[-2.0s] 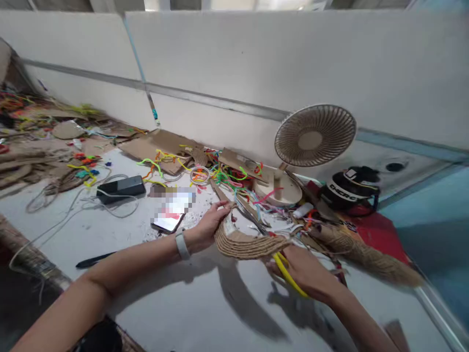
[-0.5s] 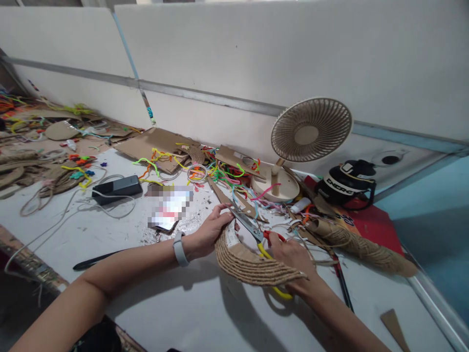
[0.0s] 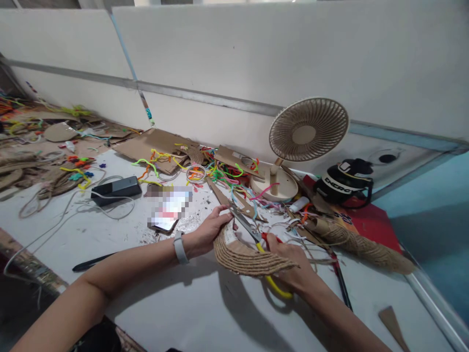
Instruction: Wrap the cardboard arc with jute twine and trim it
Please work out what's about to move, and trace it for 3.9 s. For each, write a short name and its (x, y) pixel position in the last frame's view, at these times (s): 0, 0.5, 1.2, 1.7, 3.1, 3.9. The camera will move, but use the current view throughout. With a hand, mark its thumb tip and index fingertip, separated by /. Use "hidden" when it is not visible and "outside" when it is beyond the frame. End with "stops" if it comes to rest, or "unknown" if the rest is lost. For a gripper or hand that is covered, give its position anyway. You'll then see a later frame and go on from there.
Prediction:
twine-covered cardboard arc: (230, 257) (214, 260) (216, 251) (238, 242) (254, 244) (254, 244)
red and yellow handled scissors: (260, 241) (263, 232) (283, 229) (283, 229) (286, 228) (288, 222)
left hand: (234, 214)/(232, 207) (239, 218)/(234, 214) (244, 223)/(247, 221) (216, 288)/(227, 236) (223, 252)/(235, 231) (225, 240)/(229, 224)
right hand: (266, 253)/(267, 245) (264, 238)/(279, 236) (254, 247)/(251, 234) (263, 260)/(268, 257) (289, 232)/(292, 233) (300, 236)/(294, 221)

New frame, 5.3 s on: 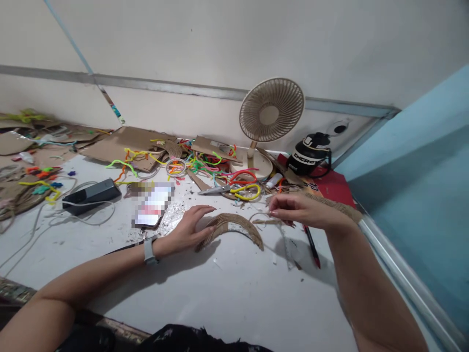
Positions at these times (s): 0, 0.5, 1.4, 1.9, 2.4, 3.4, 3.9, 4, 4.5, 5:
twine-covered cardboard arc: (232, 222) (233, 224) (233, 224) (233, 224) (233, 224) (233, 224) (236, 224) (238, 226) stops
strand of jute twine: (264, 214) (287, 224) (284, 183) (261, 209) (276, 171) (232, 213) (236, 216) (232, 217) (231, 221) (232, 217)
left hand: (213, 228)/(217, 211) (290, 242)/(286, 238) (221, 173)/(223, 174) (259, 202)/(257, 216) (203, 145)/(207, 152) (230, 218)/(234, 217) (213, 240)/(221, 217) (213, 236)/(223, 216) (214, 238)/(225, 222) (214, 234)/(215, 228)
right hand: (269, 213)/(271, 215) (302, 224)/(299, 226) (360, 198)/(353, 201) (288, 196)/(272, 180) (363, 177)/(362, 190) (234, 214)/(231, 214) (240, 212)/(237, 213) (240, 215)/(236, 216) (234, 214)/(237, 217) (236, 210)/(232, 209)

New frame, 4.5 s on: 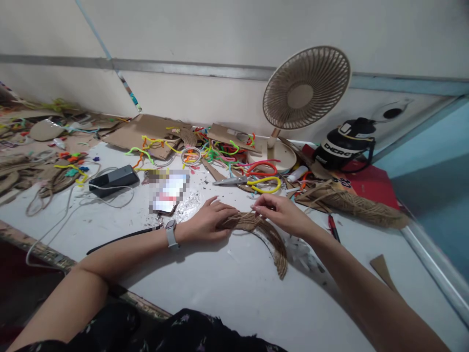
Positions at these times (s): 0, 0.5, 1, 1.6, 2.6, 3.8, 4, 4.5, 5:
strand of jute twine: (248, 214) (249, 210) (252, 220) (251, 221) (252, 219) (256, 221) (255, 221) (255, 221) (260, 220)
left hand: (229, 230)/(242, 215) (229, 226)/(230, 220) (231, 226)/(231, 224) (231, 227)/(234, 222) (232, 227)/(234, 222) (233, 238)/(246, 220) (237, 258)/(250, 220) unknown
right hand: (252, 207)/(254, 211) (256, 204)/(250, 201) (255, 218)/(255, 217) (250, 218)/(252, 220) (253, 215)/(253, 217) (257, 219)/(257, 222) (257, 219)/(256, 222) (257, 221)/(256, 223) (263, 220)/(264, 222)

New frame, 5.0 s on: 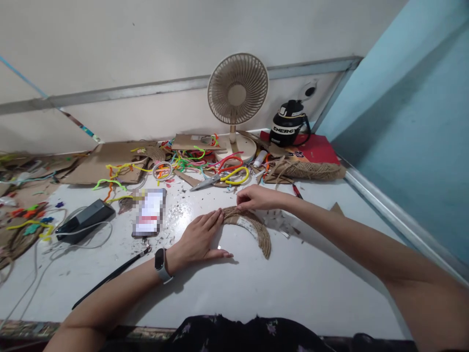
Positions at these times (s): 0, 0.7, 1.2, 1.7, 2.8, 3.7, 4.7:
twine-covered cardboard arc: (242, 216) (238, 217) (239, 217) (238, 218) (234, 218) (230, 220) (230, 219)
strand of jute twine: (237, 209) (241, 213) (242, 215) (244, 218) (243, 219) (238, 220) (237, 219)
left hand: (230, 259)/(226, 215) (232, 259)/(228, 219) (231, 260)/(229, 219) (231, 260)/(230, 218) (230, 257)/(229, 219) (228, 247)/(226, 223) (227, 245)/(227, 226)
right hand: (239, 208)/(241, 210) (241, 212)/(242, 213) (244, 216)/(245, 217) (246, 218)/(247, 220) (242, 218)/(246, 220) (240, 216)/(240, 217) (238, 218)/(239, 218)

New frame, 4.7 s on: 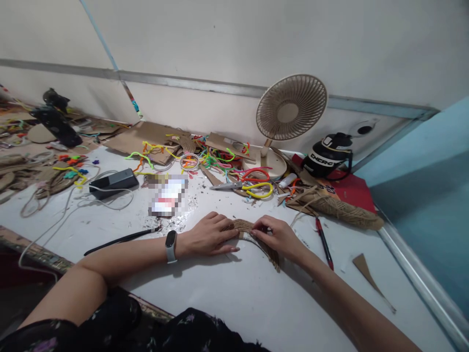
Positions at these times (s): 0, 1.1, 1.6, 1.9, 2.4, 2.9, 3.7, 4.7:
strand of jute twine: (251, 232) (254, 234) (255, 233) (257, 235) (257, 235) (261, 231) (262, 238) (261, 239)
left hand: (236, 253)/(239, 234) (237, 258)/(242, 234) (237, 259)/(242, 234) (237, 259)/(242, 232) (237, 259)/(242, 230) (238, 255)/(245, 226) (243, 249)/(249, 235) (244, 247)/(250, 235)
right hand: (253, 230)/(253, 232) (257, 233)/(256, 235) (258, 231)/(258, 234) (260, 234)/(260, 237) (260, 235)/(260, 237) (262, 227)/(264, 230) (266, 237)/(263, 238) (266, 239)/(263, 241)

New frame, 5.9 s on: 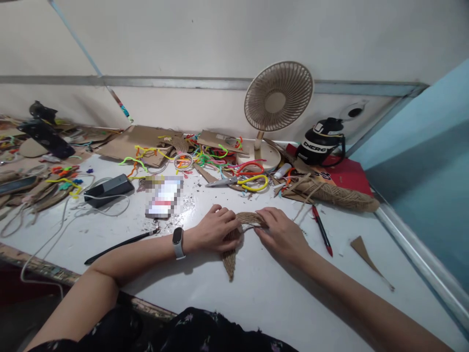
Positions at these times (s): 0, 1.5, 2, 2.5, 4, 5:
strand of jute twine: (251, 227) (282, 216) (282, 216) (282, 216) (256, 224) (257, 224)
left hand: (239, 242)/(240, 228) (241, 244)/(245, 227) (241, 244)/(245, 227) (241, 244)/(245, 228) (246, 255)/(250, 224) (246, 248)/(252, 217)

